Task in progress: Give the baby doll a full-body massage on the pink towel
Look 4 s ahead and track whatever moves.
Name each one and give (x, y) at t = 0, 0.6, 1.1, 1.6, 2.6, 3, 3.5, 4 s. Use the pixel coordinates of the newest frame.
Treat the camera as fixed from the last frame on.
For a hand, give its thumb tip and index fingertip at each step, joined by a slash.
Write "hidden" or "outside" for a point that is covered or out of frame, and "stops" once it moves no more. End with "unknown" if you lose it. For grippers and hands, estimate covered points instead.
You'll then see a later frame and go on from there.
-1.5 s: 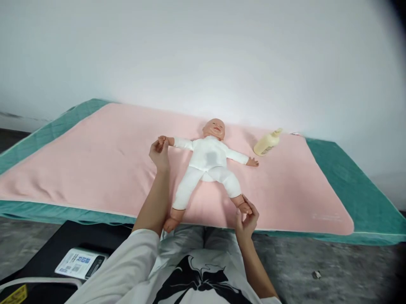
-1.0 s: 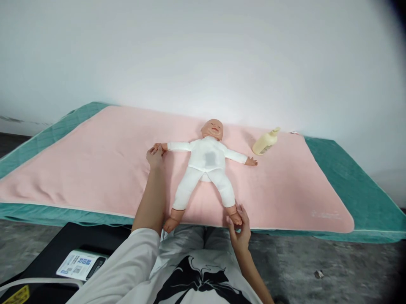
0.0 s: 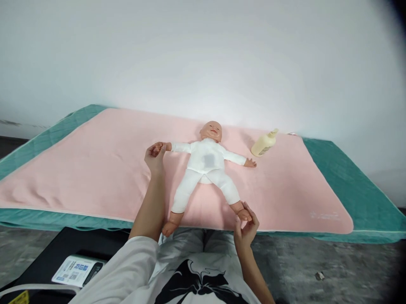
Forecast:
left hand: (165, 146)/(158, 145) (197, 165)/(193, 154) (201, 171)/(203, 162) (192, 161)/(189, 151) (156, 146)/(158, 145) (162, 150)/(160, 150) (162, 147)/(158, 145) (180, 151)/(172, 144)
right hand: (238, 216)/(246, 207) (235, 187)/(245, 176) (227, 178)/(236, 168) (231, 184)/(240, 174) (224, 224)/(233, 211) (220, 225)/(229, 212) (223, 225)/(232, 213) (234, 220)/(246, 209)

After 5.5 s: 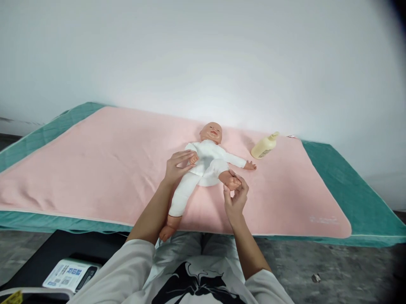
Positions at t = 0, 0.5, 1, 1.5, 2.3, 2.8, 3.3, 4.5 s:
left hand: (196, 166)/(193, 156) (157, 145)/(160, 145) (154, 149)/(158, 149) (158, 149)/(158, 150) (191, 161)/(186, 155) (197, 169)/(199, 164) (193, 163)/(187, 156) (158, 151)/(156, 149)
right hand: (225, 187)/(236, 176) (228, 213)/(237, 204) (223, 229)/(229, 218) (223, 229)/(230, 218) (236, 204)/(249, 193) (228, 187)/(236, 175) (229, 189)/(237, 178) (223, 228)/(230, 214)

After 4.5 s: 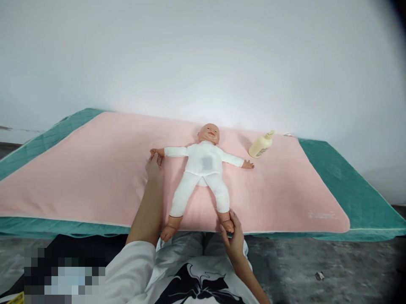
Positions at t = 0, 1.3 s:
left hand: (157, 154)/(155, 151) (198, 173)/(198, 166)
right hand: (223, 227)/(230, 213) (219, 178)/(228, 165)

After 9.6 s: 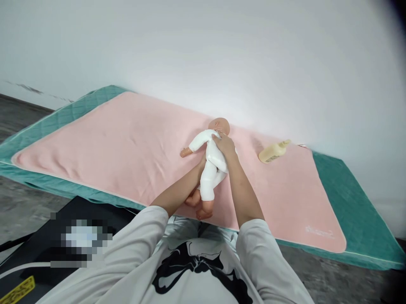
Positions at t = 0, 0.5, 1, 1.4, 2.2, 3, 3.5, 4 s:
right hand: (213, 135)/(217, 131) (210, 136)/(215, 132) (209, 140)/(215, 133) (208, 141)/(216, 135) (208, 142)/(216, 136) (232, 163)/(230, 157) (227, 175)/(220, 174) (225, 173)/(219, 173)

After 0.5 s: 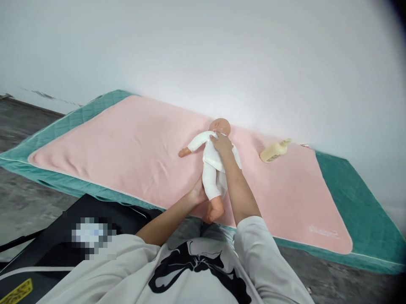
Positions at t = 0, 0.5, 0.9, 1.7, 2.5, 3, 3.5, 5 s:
right hand: (211, 135)/(216, 131) (210, 140)/(216, 133) (210, 140)/(217, 135) (209, 141)/(217, 136) (233, 161)/(230, 155) (228, 173)/(222, 172) (226, 171)/(220, 171) (225, 169)/(220, 165)

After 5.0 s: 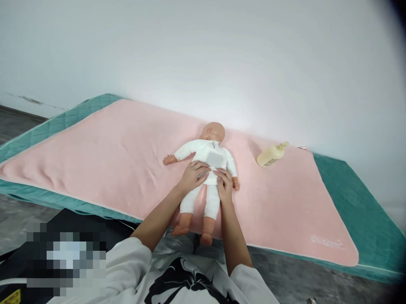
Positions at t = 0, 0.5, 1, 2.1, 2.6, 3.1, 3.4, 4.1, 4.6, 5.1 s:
left hand: (207, 173)/(211, 171) (208, 169)/(213, 168) (212, 167)/(217, 164) (213, 161)/(217, 157) (213, 161)/(216, 158) (211, 159)/(215, 153) (213, 160)/(216, 152) (214, 160)/(218, 154) (215, 158)/(217, 150) (215, 158)/(217, 150)
right hand: (219, 177)/(214, 172) (222, 173)/(216, 170) (220, 170)/(214, 166) (221, 161)/(216, 158) (218, 162)/(214, 160) (220, 162)/(217, 157) (219, 161)/(217, 152) (221, 156)/(216, 154) stops

